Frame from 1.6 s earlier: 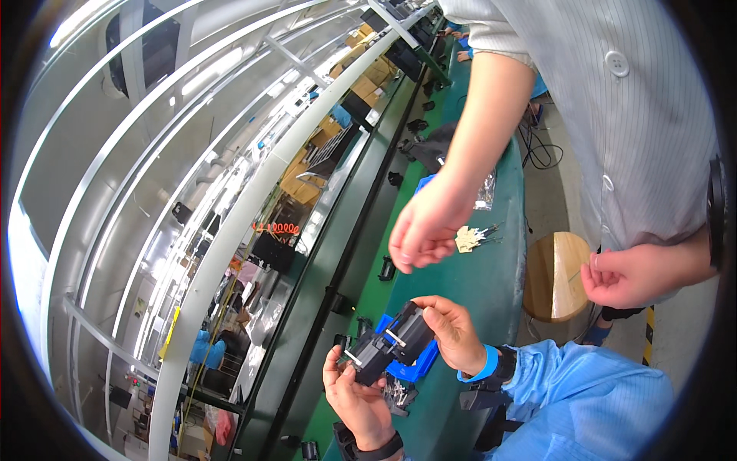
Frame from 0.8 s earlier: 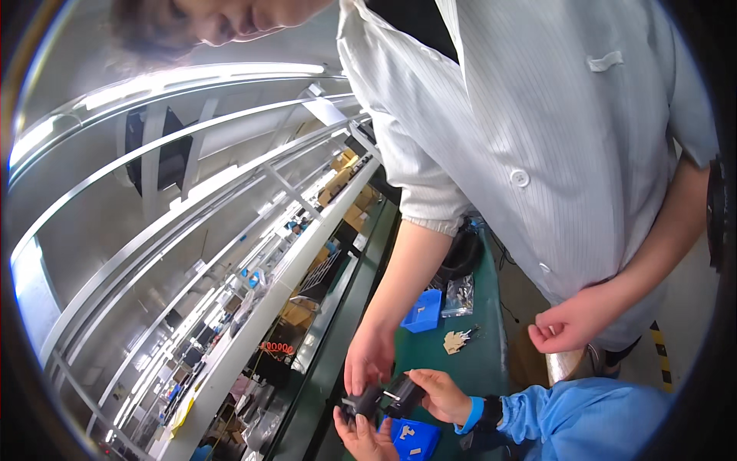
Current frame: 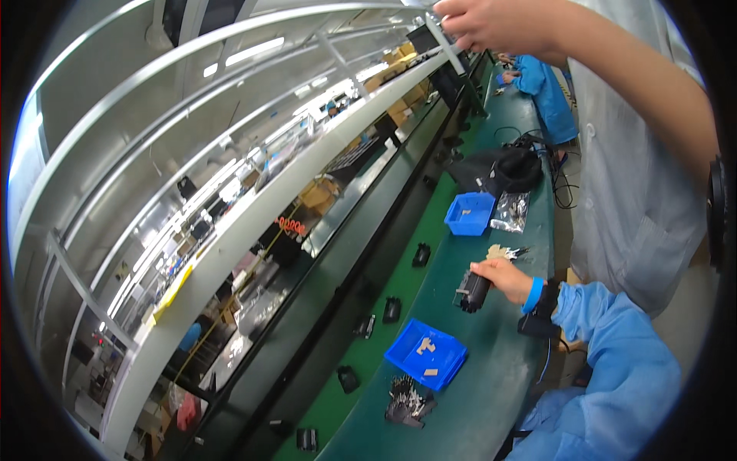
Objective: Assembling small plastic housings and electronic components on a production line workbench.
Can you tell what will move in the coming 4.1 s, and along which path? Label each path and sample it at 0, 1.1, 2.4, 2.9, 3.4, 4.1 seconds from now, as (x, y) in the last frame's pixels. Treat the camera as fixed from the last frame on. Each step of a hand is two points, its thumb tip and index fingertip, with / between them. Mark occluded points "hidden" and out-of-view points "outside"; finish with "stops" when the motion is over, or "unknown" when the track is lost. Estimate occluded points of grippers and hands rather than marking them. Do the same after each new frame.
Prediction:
black plastic housing: (472, 290) (383, 258) stops
flexible antenna with thin wire: hidden hidden (425, 394) (402, 420) (399, 438) (423, 436)
right hand: (474, 267)/(471, 281) (429, 265)/(429, 266) (435, 396)/(434, 393) (413, 415)/(408, 415) (415, 444)/(405, 436) (414, 427)/(414, 429)

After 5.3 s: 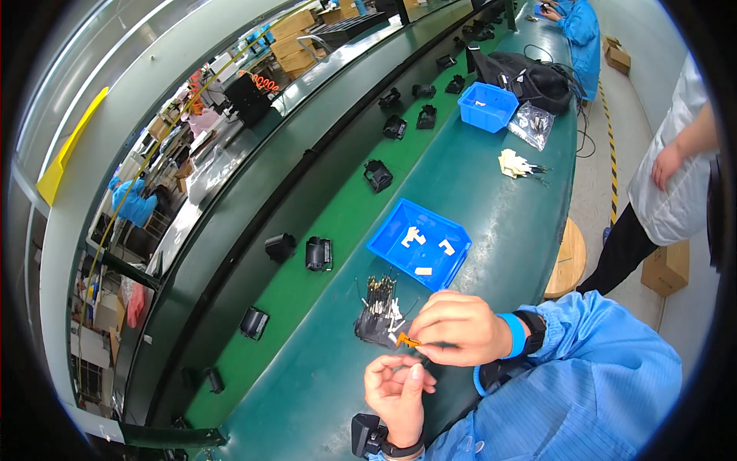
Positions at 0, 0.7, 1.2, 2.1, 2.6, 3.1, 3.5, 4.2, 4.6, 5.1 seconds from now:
black plastic housing: (254, 323) (254, 323) (254, 323) (254, 323) (254, 323) hidden hidden hidden hidden (381, 396)
flexible antenna with thin wire: (407, 341) (392, 380) (387, 375) (366, 379) (365, 374) hidden hidden (386, 362) (388, 356) (407, 329)
left hand: (415, 370)/(402, 363) (410, 384)/(402, 375) (395, 387)/(387, 378) (378, 394)/(368, 382) (272, 297)/(249, 274) (236, 288)/(236, 286) (288, 442)/(269, 406) (347, 441)/(338, 400) (309, 421)/(336, 406) (354, 405)/(354, 397)
right hand: (426, 357)/(421, 345) (408, 377)/(397, 355) (405, 381)/(400, 373) (377, 385)/(375, 379) (368, 380)/(367, 377) (367, 376)/(366, 371) (375, 365)/(375, 364) (374, 376)/(376, 372) (374, 370)/(376, 368) (410, 329)/(409, 329)

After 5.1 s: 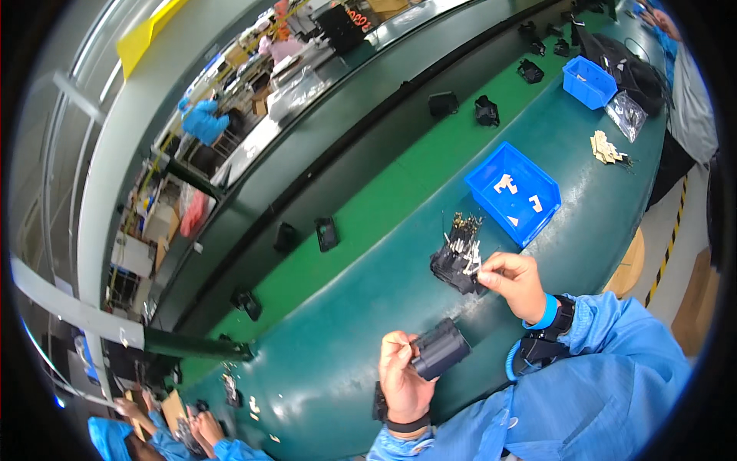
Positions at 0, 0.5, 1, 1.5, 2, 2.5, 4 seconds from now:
black plastic housing: (439, 348) (451, 361) (454, 341) (461, 326) (467, 319) stops
flexible antenna with thin wire: (476, 282) (456, 359) (450, 360) (449, 348) stops
left hand: (400, 352)/(402, 343) (431, 378)/(420, 351) (464, 380)/(413, 352) (465, 371)/(413, 339) (457, 377)/(413, 338) (450, 376)/(411, 338) (454, 372)/(415, 344)
right hand: (479, 284)/(477, 283) (472, 361)/(468, 355) (466, 366)/(460, 359) (465, 356)/(460, 351) stops

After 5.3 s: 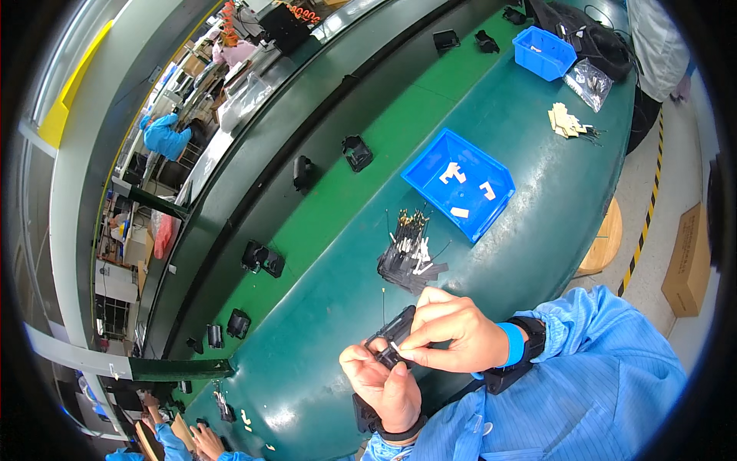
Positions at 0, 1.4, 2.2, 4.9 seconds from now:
black plastic housing: (394, 335) hidden (417, 337) hidden
left hand: (405, 369)/(363, 357) (399, 358)/(358, 322) (413, 368)/(387, 328) (385, 331)/(386, 304)
right hand: (411, 360)/(407, 355) (415, 312)/(394, 299) (427, 327)/(402, 313) unknown

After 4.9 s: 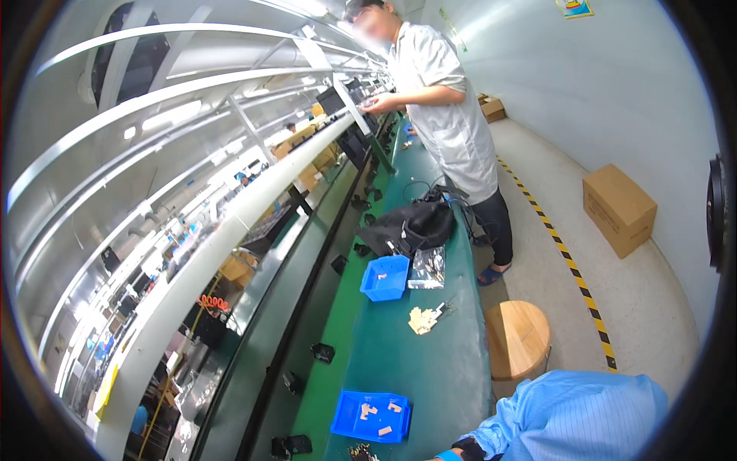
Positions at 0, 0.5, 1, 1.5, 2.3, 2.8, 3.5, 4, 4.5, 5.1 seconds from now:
small cream backing strip: hidden hidden hidden hidden outside outside outside outside (376, 434) (376, 434)
right hand: (455, 37)/(402, 35) (499, 262)/(424, 283) outside outside outside outside outside outside/(379, 458) outside outside

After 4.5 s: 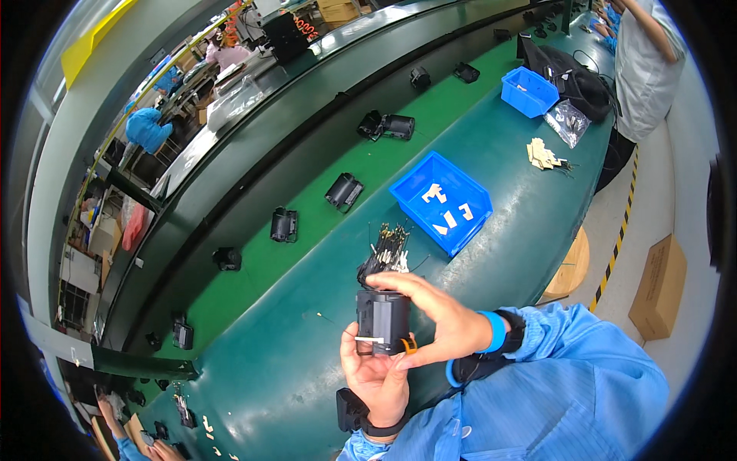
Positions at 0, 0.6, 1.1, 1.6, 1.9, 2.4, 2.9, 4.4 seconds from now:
black plastic housing: (382, 320) (387, 320) (204, 267) (210, 268) stops
flexible antenna with thin wire: hidden hidden hidden hidden hidden (380, 275) (373, 284) (375, 352)
left hand: (406, 360)/(349, 326) (400, 358)/(356, 319) (211, 268)/(200, 262) (207, 271)/(199, 282) (197, 303)/(201, 288) (368, 363)/(369, 346) (377, 326)/(379, 309) (361, 361)/(368, 351)
right hand: (398, 369)/(379, 283) (383, 331)/(382, 297) (426, 260)/(427, 255) (395, 313)/(397, 293) (399, 307)/(398, 299) (396, 289)/(393, 279) (382, 298)/(385, 296) (375, 344)/(370, 341)

